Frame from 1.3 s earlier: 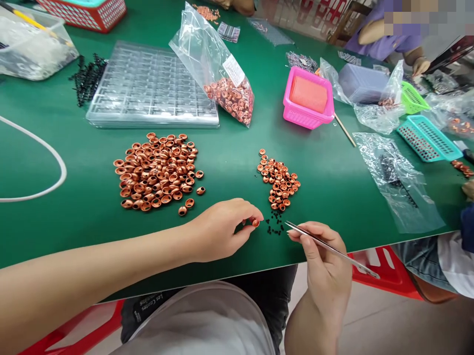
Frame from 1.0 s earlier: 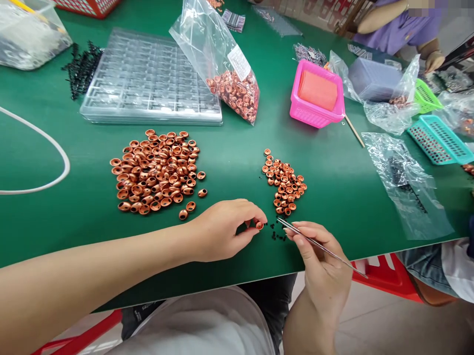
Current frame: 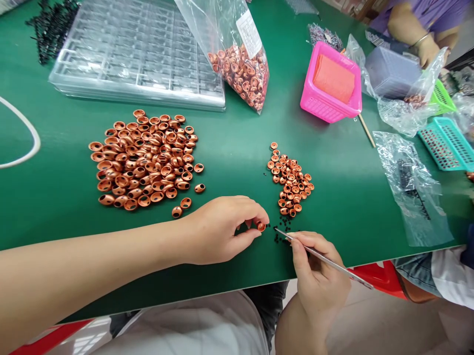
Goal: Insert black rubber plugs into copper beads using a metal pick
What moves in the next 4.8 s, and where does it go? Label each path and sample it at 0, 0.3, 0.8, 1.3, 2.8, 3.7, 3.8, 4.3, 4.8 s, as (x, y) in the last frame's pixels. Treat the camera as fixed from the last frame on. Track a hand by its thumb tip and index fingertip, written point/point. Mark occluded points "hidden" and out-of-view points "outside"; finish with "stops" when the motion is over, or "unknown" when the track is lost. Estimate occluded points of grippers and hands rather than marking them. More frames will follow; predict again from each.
metal tweezers: (324, 258) (324, 260) (325, 259) (325, 260) (319, 261) (324, 265) (332, 270) (313, 273) (310, 276)
right hand: (294, 243)/(296, 242) (295, 244)/(297, 245) (296, 243)/(298, 240) (295, 244)/(297, 245) (291, 247)/(295, 245) (295, 247)/(300, 248) (300, 250)/(308, 252) (281, 250)/(284, 250) (278, 251)/(282, 251)

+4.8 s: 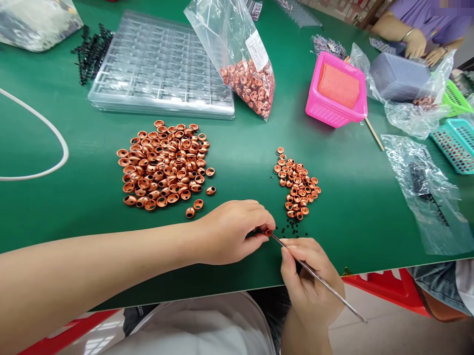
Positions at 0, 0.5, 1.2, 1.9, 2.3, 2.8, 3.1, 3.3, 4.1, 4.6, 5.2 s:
metal tweezers: (318, 278) (312, 284) (316, 283) (315, 282) (292, 293) (315, 285) (326, 282) (323, 283) stops
right hand: (285, 253)/(289, 251) (282, 255)/(284, 255) (285, 256)/(288, 255) (283, 254)/(285, 253) (274, 261)/(272, 258) (285, 258)/(290, 257) (294, 256)/(300, 257) (288, 256)/(295, 255) (287, 255)/(292, 256) stops

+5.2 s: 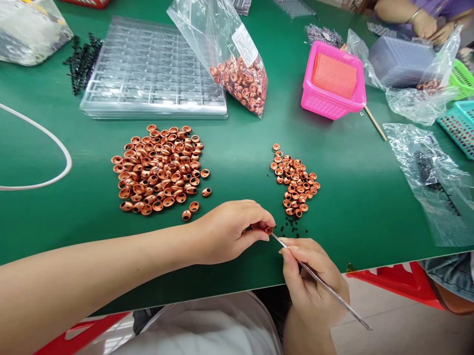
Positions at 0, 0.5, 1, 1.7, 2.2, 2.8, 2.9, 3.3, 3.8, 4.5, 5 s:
metal tweezers: (321, 281) (321, 281) (323, 281) (322, 282) (320, 285) (320, 288) (329, 292) (338, 342) (292, 309) (294, 310) (288, 312)
copper bead: (268, 230) (268, 230) (269, 230) (268, 229) (268, 230) (268, 230) (269, 230) (271, 245) (271, 258) stops
left hand: (266, 232)/(273, 232) (265, 234)/(272, 232) (266, 234)/(273, 231) (268, 234)/(274, 233) (267, 233)/(273, 232) (268, 233)/(274, 232) (268, 233)/(274, 234) (271, 246)/(276, 253) (271, 259)/(275, 263) stops
right hand: (286, 253)/(289, 253) (285, 253)/(290, 252) (287, 253)/(293, 253) (286, 253)/(290, 253) (285, 254)/(287, 254) (288, 256)/(293, 258) (298, 260)/(300, 259) (308, 281)/(297, 267) (286, 272)/(269, 262) (287, 276)/(270, 264) (288, 280)/(266, 264)

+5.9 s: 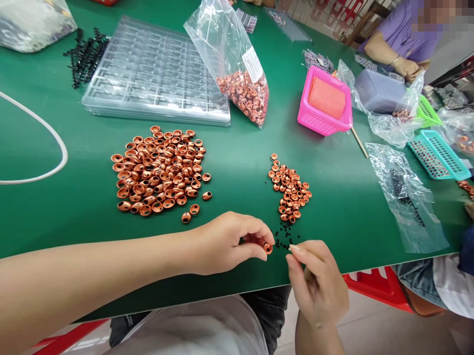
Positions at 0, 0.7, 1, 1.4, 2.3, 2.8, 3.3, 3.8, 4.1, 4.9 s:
metal tweezers: (308, 276) (374, 298) (322, 280) (319, 284) (316, 296) (310, 299) (316, 300) (352, 306) (294, 321) (281, 316)
copper bead: (267, 248) (267, 245) (264, 243) (265, 242) (264, 242) (265, 242) (266, 243) (267, 245) (268, 254) (267, 264)
left hand: (267, 251)/(269, 253) (264, 249)/(269, 253) (261, 246)/(270, 249) (263, 246)/(270, 247) (263, 246)/(268, 245) (263, 246)/(268, 245) (263, 246)/(269, 246) (264, 246)/(270, 252) (266, 255)/(271, 262) (265, 263)/(270, 272)
right hand: (293, 257)/(294, 250) (329, 269)/(323, 257) (291, 266)/(298, 260) (284, 264)/(289, 260) (279, 265)/(285, 261) (276, 267)/(281, 263) (279, 269)/(289, 265) (329, 282)/(319, 276) (280, 275)/(274, 266) (280, 285)/(263, 270)

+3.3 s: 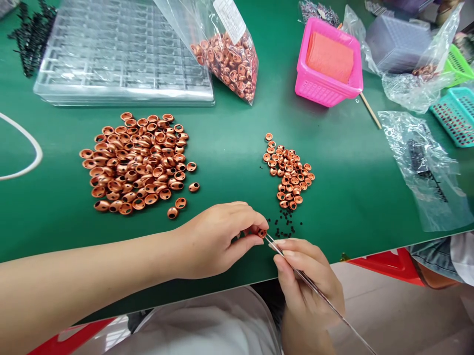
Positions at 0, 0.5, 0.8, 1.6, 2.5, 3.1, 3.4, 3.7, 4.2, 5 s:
metal tweezers: (320, 295) (363, 305) (295, 317) (280, 312) (278, 304) (370, 280) (369, 279) (364, 275) (353, 273) (376, 276)
copper bead: (262, 234) (263, 236) (263, 246) (263, 258) (262, 256) (263, 246) (264, 245) (248, 235) (237, 221) (222, 200)
left hand: (259, 238)/(266, 237) (259, 238)/(266, 245) (261, 248)/(267, 256) (261, 257)/(266, 267) (257, 252)/(265, 264) (265, 255)/(267, 249) (265, 255)/(266, 248) (245, 237)/(249, 243) (234, 205)/(242, 203) (251, 237)/(251, 247)
right hand: (279, 261)/(287, 258) (335, 275)/(322, 271) (281, 266)/(271, 260) (280, 277)/(259, 264) (272, 274)/(258, 271) (333, 251)/(330, 248) (335, 251)/(332, 247) (328, 244)/(326, 243) (321, 244)/(321, 246) (354, 250)/(334, 243)

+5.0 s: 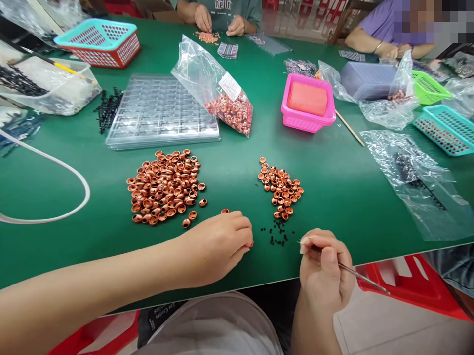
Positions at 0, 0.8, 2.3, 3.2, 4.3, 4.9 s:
metal tweezers: (347, 268) (338, 258) (329, 257) (325, 259) (321, 263) (318, 263)
copper bead: (251, 244) (255, 245) (263, 238) stops
left hand: (248, 243)/(248, 253) (254, 249)/(256, 248) (261, 240)/(270, 244) (260, 239)/(267, 241) stops
right hand: (330, 248)/(313, 243) (326, 239)/(311, 233) (304, 246)/(299, 241) (300, 250)/(300, 245) (295, 254)/(295, 250) (294, 255)/(293, 252)

